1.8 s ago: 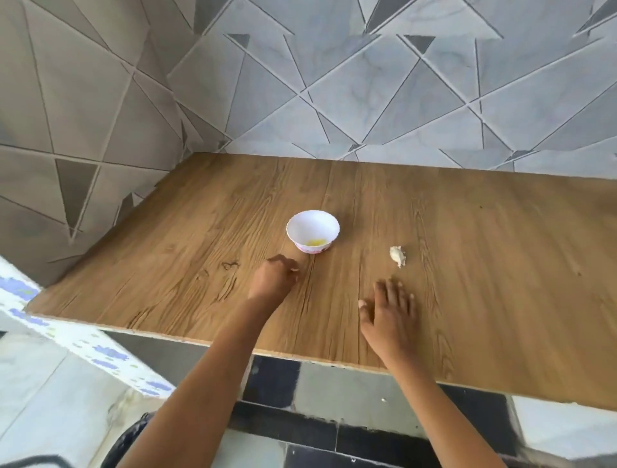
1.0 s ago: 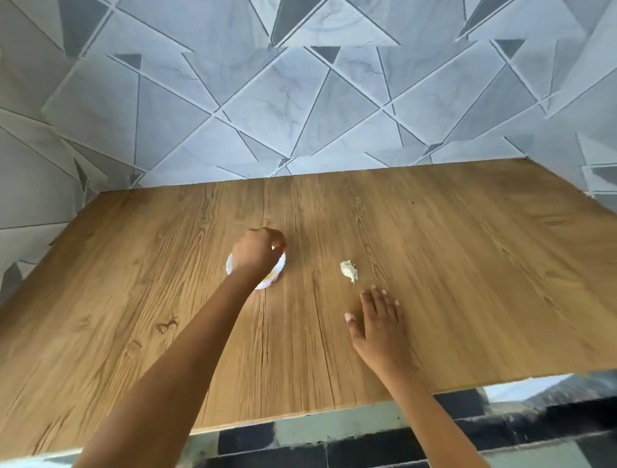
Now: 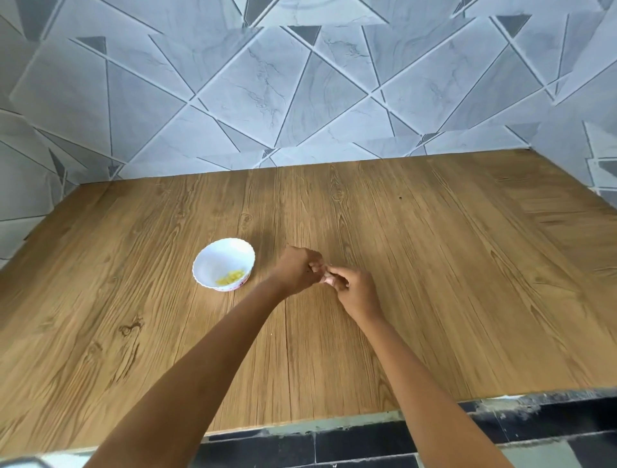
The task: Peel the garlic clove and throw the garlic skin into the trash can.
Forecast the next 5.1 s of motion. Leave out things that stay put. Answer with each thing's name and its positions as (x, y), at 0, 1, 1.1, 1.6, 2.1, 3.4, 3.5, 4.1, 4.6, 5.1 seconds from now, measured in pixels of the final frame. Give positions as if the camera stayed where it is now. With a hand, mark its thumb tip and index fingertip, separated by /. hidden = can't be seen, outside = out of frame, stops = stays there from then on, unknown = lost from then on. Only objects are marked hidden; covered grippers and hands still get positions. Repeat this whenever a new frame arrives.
garlic clove: hidden (305, 269) (295, 266) (273, 345) (273, 344) (267, 329) (268, 328) (268, 323) (259, 326) (266, 328)
garlic skin pieces: hidden hidden hidden hidden hidden hidden hidden hidden (272, 340) (261, 348)
left hand: (321, 276)/(319, 272) (298, 268)/(302, 268) (287, 263)/(290, 265) (271, 342)/(270, 337) (268, 342)/(269, 340) (267, 329)/(264, 331) (267, 329)/(266, 328) (265, 327)/(265, 328) (256, 332)/(255, 326) (260, 331)/(258, 326)
right hand: (328, 280)/(325, 266) (318, 281)/(318, 271) (318, 282)/(317, 271) (299, 348)/(304, 320) (297, 347)/(301, 323) (271, 326)/(270, 336) (271, 323)/(271, 334) (276, 316)/(273, 332) (272, 334)/(285, 341) (274, 325)/(268, 327)

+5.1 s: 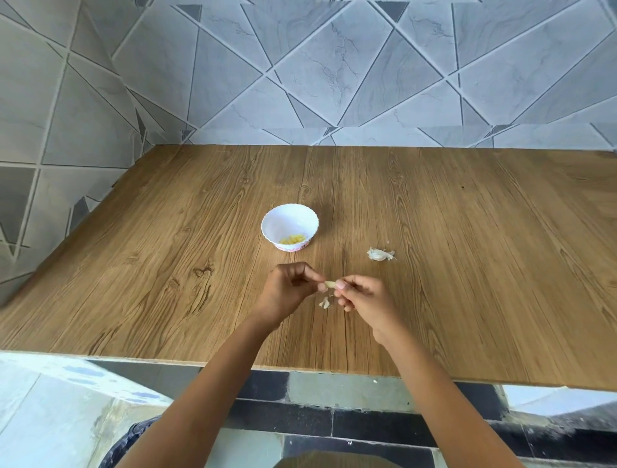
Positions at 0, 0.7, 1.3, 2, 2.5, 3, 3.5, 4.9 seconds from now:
garlic clove: (331, 285) (335, 281) (330, 284) (273, 276) stops
garlic skin pieces: (325, 303) (325, 303) (325, 303) (328, 300) (346, 301) (367, 303) (394, 307) (393, 311)
left hand: (323, 287)/(323, 282) (310, 290)/(315, 288) (324, 286)/(327, 279) (323, 295)/(324, 287) (329, 290)/(335, 295) (347, 293)/(365, 291) (312, 296)/(327, 291) (356, 289)/(367, 288)
right hand: (336, 285)/(331, 286) (341, 285)/(340, 277) (334, 286)/(330, 277) (354, 307)/(363, 286) (374, 283)/(366, 271) (363, 279)/(353, 273) (389, 281)/(370, 270) (388, 285)/(372, 278)

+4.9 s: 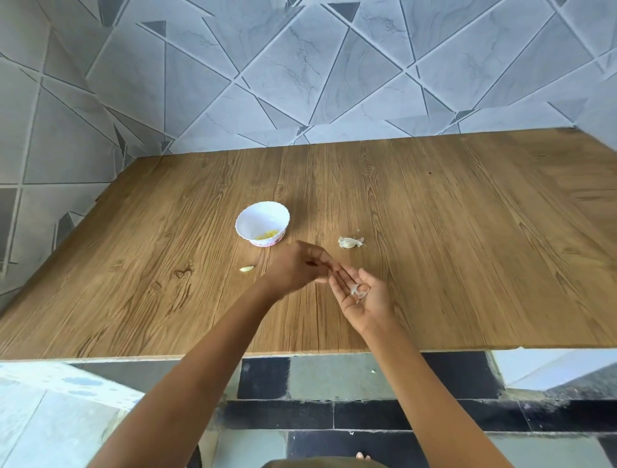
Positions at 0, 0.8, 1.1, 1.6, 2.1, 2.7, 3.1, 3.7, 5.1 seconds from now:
garlic skin pieces: (359, 292) (337, 288) (331, 291) (236, 330) (44, 462) (120, 453) hidden hidden hidden
left hand: (323, 274)/(332, 272) (324, 276)/(339, 268) (298, 270)/(317, 264) (147, 355)/(152, 344) outside outside outside outside/(145, 461) (229, 293)/(229, 277)
right hand: (354, 268)/(338, 263) (331, 265)/(323, 259) (331, 266)/(310, 260) (222, 306)/(196, 311) (17, 453)/outside (109, 444)/(94, 460) (143, 434)/(149, 447) (132, 446)/outside (296, 295)/(304, 280)

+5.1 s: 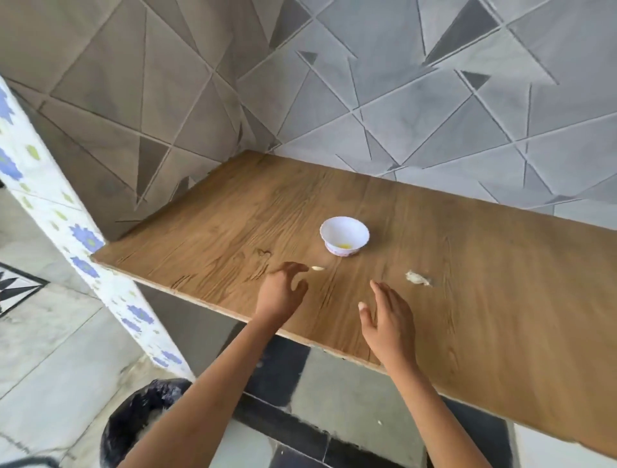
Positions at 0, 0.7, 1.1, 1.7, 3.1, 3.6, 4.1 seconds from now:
partial garlic bulb: (416, 278) (416, 278) (416, 278) (432, 270) (411, 281) stops
left hand: (304, 282)/(308, 269) (341, 230)/(345, 234) (389, 243)/(394, 246) (429, 271)/(426, 269) (356, 294)/(357, 293) (347, 300)/(346, 302) (351, 302)/(349, 301)
right hand: (364, 304)/(370, 295) (385, 296)/(403, 281) (408, 296)/(420, 291) (433, 268)/(427, 267) (371, 315)/(376, 303) stops

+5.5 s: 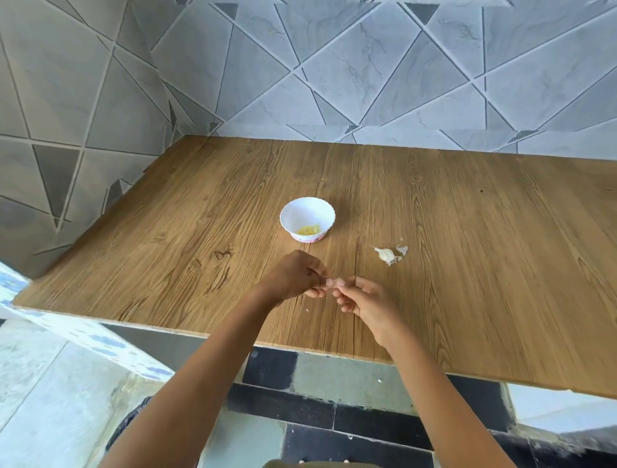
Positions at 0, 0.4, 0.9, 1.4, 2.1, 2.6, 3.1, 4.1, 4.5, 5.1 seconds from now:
garlic clove: (332, 284) (338, 283) (338, 280) (330, 273) (333, 272) (327, 271) (334, 275) (342, 270) stops
left hand: (333, 282)/(329, 281) (337, 284)/(337, 289) (328, 281)/(333, 279) (324, 276)/(325, 273) (318, 267)/(324, 272) (323, 266)/(323, 275) (328, 271)/(331, 276) (318, 267)/(322, 264) (333, 271)/(335, 269) (334, 270)/(338, 265)
right hand: (334, 283)/(330, 288) (342, 278)/(341, 287) (341, 277)/(341, 285) (335, 281)/(337, 283) (335, 273)/(332, 277) (330, 274)/(329, 270) (334, 278)/(332, 271) (341, 277)/(345, 268) (338, 278)/(339, 267) (339, 275)/(339, 270)

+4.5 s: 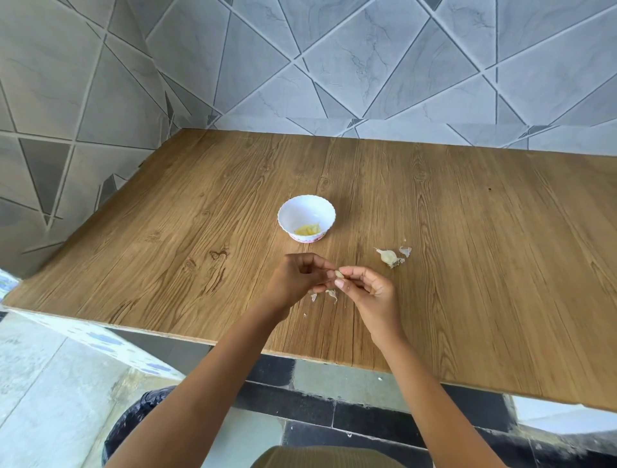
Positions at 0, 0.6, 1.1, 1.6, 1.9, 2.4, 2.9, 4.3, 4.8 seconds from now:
garlic clove: (338, 275) (338, 276) (326, 275) (276, 253) stops
garlic skin pieces: (324, 295) (324, 295) (324, 295) (324, 295) (324, 295) (338, 301) hidden (390, 316) (393, 314)
left hand: (332, 275)/(334, 272) (333, 274)/(338, 269) (322, 275)/(327, 268) (273, 254)/(274, 252) (293, 263)/(310, 257) (319, 290)/(347, 285) (307, 310)/(315, 309) (326, 291)/(338, 287) (334, 298)/(340, 301)
right hand: (337, 282)/(339, 271) (339, 279)/(338, 274) (335, 283)/(340, 287) (347, 303)/(354, 287) (349, 303)/(354, 288) (357, 305)/(360, 284) (364, 299)/(359, 278) (388, 283)/(367, 275) (391, 284)/(371, 274)

